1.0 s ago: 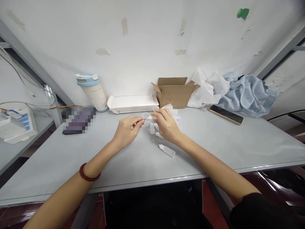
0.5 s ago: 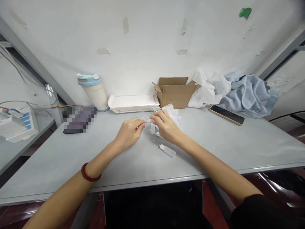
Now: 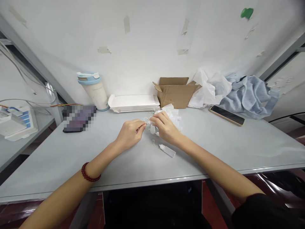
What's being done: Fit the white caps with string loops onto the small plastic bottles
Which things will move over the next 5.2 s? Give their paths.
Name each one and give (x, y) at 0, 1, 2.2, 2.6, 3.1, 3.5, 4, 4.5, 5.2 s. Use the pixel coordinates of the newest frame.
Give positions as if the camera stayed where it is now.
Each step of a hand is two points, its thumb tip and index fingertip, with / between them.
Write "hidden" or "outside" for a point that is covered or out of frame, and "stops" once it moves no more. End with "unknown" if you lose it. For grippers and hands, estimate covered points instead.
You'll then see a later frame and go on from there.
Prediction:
small plastic bottle with white cap: (152, 122) (153, 122) (153, 119) (152, 122) (148, 118) (133, 117) (132, 118) hidden hidden
small plastic bottle with white cap: (168, 151) (168, 151) (168, 151) (168, 151) (168, 151) (168, 151) (166, 150) (157, 127) (156, 127)
left hand: (145, 125)/(146, 131) (145, 124)/(147, 127) (146, 122)/(147, 123) (145, 124)/(146, 129) (140, 119)/(141, 122) (127, 120)/(125, 124) (125, 115)/(125, 122) (141, 115)/(142, 122) (146, 120)/(145, 124)
right hand: (156, 123)/(148, 122) (156, 122)/(148, 121) (156, 120)/(149, 118) (156, 123)/(149, 122) (154, 121)/(152, 112) (160, 134)/(169, 139) (165, 156)/(175, 154) (156, 130)/(161, 130) (154, 131)/(159, 130)

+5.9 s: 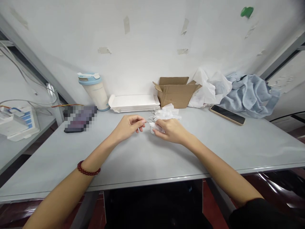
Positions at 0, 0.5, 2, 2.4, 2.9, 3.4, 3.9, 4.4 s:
small plastic bottle with white cap: (155, 127) (155, 127) (155, 125) (154, 126) (154, 127) (154, 125) (135, 121) (133, 121)
left hand: (147, 121)/(146, 125) (147, 122)/(146, 126) (147, 122)/(147, 124) (148, 124)/(147, 127) (148, 125)/(147, 128) (148, 123)/(149, 126) (128, 118)/(127, 121) (123, 120)/(123, 122)
right hand: (154, 130)/(159, 129) (154, 131)/(158, 130) (154, 128)/(157, 126) (153, 129)/(156, 131) (152, 130)/(155, 131) (153, 129)/(155, 128) (155, 130)/(154, 125) (151, 135)/(151, 131)

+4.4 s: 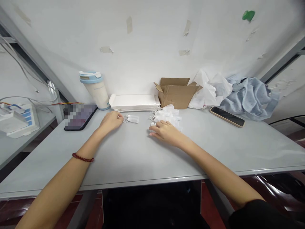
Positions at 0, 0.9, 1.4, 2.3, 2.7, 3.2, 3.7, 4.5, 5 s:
left hand: (123, 119)/(123, 122) (141, 119)/(140, 122) (144, 120)/(143, 123) (146, 122)/(146, 124) (146, 122)/(146, 124) (147, 123)/(147, 126) (148, 125)/(148, 128) (147, 121)/(147, 126) (148, 124)/(146, 129)
right hand: (151, 135)/(151, 131) (158, 118)/(157, 115) (160, 115)/(160, 114) (159, 115)/(159, 117) (159, 115)/(159, 117) (158, 117)/(157, 118) (157, 119)/(156, 119) (161, 115)/(159, 116) (158, 118)/(156, 119)

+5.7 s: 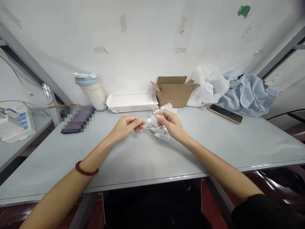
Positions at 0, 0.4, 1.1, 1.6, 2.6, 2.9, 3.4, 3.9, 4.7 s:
small plastic bottle with white cap: (154, 120) (137, 117) (131, 114) stops
small plastic bottle with white cap: hidden hidden (156, 130) (155, 130) (155, 117) (156, 117) (154, 119) (154, 120) (153, 123)
left hand: (144, 120)/(144, 127) (129, 113)/(123, 119) (125, 120)/(123, 120) (123, 117)/(122, 118) (142, 122)/(144, 126) (144, 123)/(142, 129) (146, 124)/(146, 128) (144, 124)/(145, 127) (145, 127)/(146, 130)
right hand: (156, 115)/(155, 117) (152, 127)/(151, 125) (158, 130)/(158, 129) (159, 132)/(159, 131) (158, 113)/(156, 117) (158, 112)/(156, 117) (157, 114)/(156, 121) (157, 113)/(157, 121) (153, 119)/(153, 123)

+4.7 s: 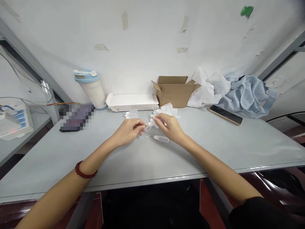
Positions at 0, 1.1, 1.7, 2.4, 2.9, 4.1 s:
small plastic bottle with white cap: (153, 123) (153, 121) (153, 124) (153, 121) (153, 122) (132, 123)
left hand: (145, 126)/(146, 130) (146, 124)/(145, 129) (146, 126)/(145, 132) (145, 121)/(146, 129) (146, 124)/(145, 130) (125, 124)/(122, 127)
right hand: (154, 119)/(153, 123) (155, 116)/(154, 123) (155, 118)/(154, 125) (157, 114)/(156, 123) (157, 115)/(156, 124) (157, 144)/(159, 137)

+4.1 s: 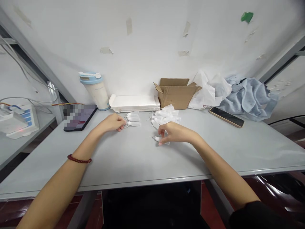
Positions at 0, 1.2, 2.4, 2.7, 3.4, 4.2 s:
small plastic bottle with white cap: (162, 141) (157, 125) (157, 125) (156, 126) (156, 126) (154, 132)
left hand: (127, 124)/(124, 128) (145, 128)/(147, 126) (148, 128)/(148, 131) (148, 128)/(149, 132) (148, 128)/(149, 132) (149, 135)/(149, 140)
right hand: (159, 145)/(160, 138) (157, 127)/(158, 130) (156, 122)/(156, 127) (155, 123)/(156, 129) (156, 124)/(156, 130) (154, 130)/(153, 133)

